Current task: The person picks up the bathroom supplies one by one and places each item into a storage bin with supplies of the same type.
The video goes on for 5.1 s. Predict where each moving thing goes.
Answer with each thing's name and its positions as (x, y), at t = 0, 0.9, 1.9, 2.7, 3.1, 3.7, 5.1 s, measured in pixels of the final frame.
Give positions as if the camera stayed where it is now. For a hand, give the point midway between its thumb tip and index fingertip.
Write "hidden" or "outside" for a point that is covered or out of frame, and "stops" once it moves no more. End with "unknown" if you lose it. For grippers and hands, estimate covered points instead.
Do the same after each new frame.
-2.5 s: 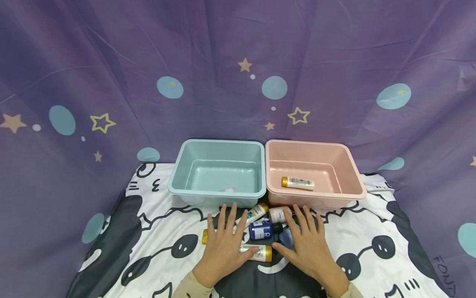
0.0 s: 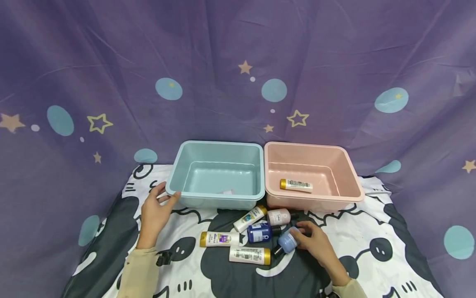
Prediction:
light blue bottle with black cap: (288, 241) (288, 233) (258, 168) (223, 147) (224, 154) (219, 186) (219, 186)
right hand: (288, 227) (290, 221) (264, 158) (226, 136) (225, 142) (228, 141) (278, 216)

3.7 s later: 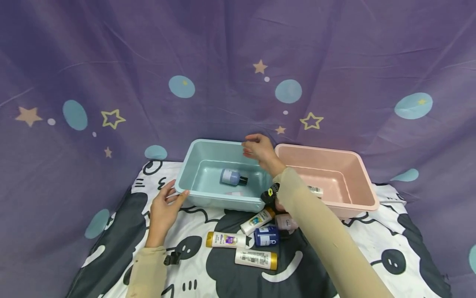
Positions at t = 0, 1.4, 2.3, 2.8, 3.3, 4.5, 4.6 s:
dark blue bottle with black cap: (268, 236) (268, 236) (268, 236) (267, 237) (266, 237) (272, 221) (272, 216)
right hand: (239, 141) (288, 220) (279, 233) (274, 237) (274, 236) (285, 218) (285, 213)

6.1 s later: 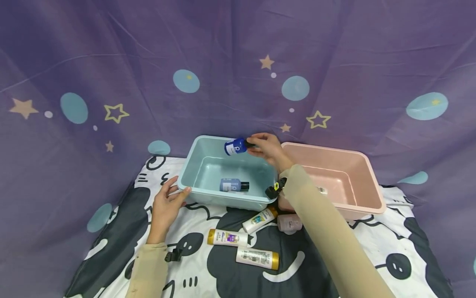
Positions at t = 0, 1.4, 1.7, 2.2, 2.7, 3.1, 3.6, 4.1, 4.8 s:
dark blue bottle with black cap: (237, 147) (236, 170) stops
right hand: (243, 138) (282, 166) (300, 186) (307, 212) (310, 220) (306, 218) (303, 221) (297, 226) (299, 225)

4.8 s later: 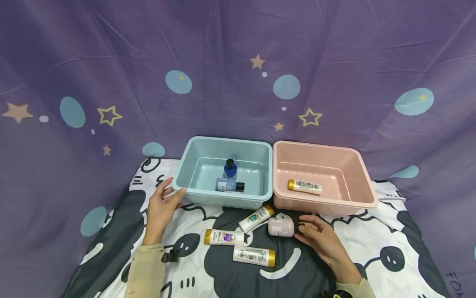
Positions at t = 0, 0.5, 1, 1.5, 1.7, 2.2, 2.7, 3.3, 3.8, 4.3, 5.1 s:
pink bottle with black cap: (283, 227) (285, 219) (281, 192) (262, 158) (252, 148) (234, 138) (232, 151) (210, 173) stops
right hand: (294, 222) (298, 215) (296, 189) (276, 153) (266, 141) (243, 130) (237, 141) (241, 137) (258, 144) (279, 161) (307, 194)

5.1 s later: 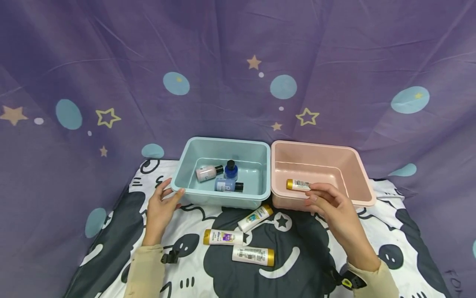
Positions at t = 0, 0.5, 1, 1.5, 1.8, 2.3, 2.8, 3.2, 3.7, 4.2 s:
white gold-capped tube with purple label: (223, 238) (223, 238) (223, 238) (223, 238) (223, 237) (223, 238) (224, 238) (225, 236) (239, 223) (273, 179)
left hand: (172, 183) (170, 183) (179, 198) (204, 223) (208, 232) (207, 235) (208, 236) (207, 231) (219, 216) (251, 173)
right hand: (304, 192) (326, 195) (353, 192) (368, 193) stops

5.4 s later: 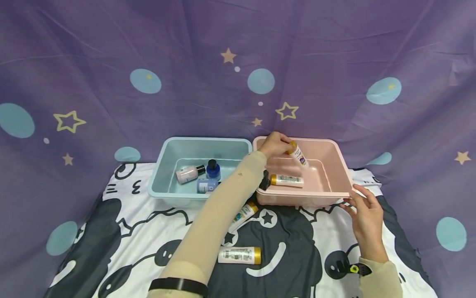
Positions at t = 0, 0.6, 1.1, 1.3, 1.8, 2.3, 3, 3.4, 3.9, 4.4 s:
white gold-capped tube with purple label: (298, 155) (289, 160) stops
white gold-capped tube with black text: (239, 255) (239, 255) (239, 255) (239, 255) (239, 255) (239, 255) (240, 257) (240, 257) (241, 255) (252, 245)
left hand: (289, 146) (279, 141) (250, 176) (240, 196) (227, 231) (222, 249) (220, 255) (221, 254) (222, 247) (229, 235)

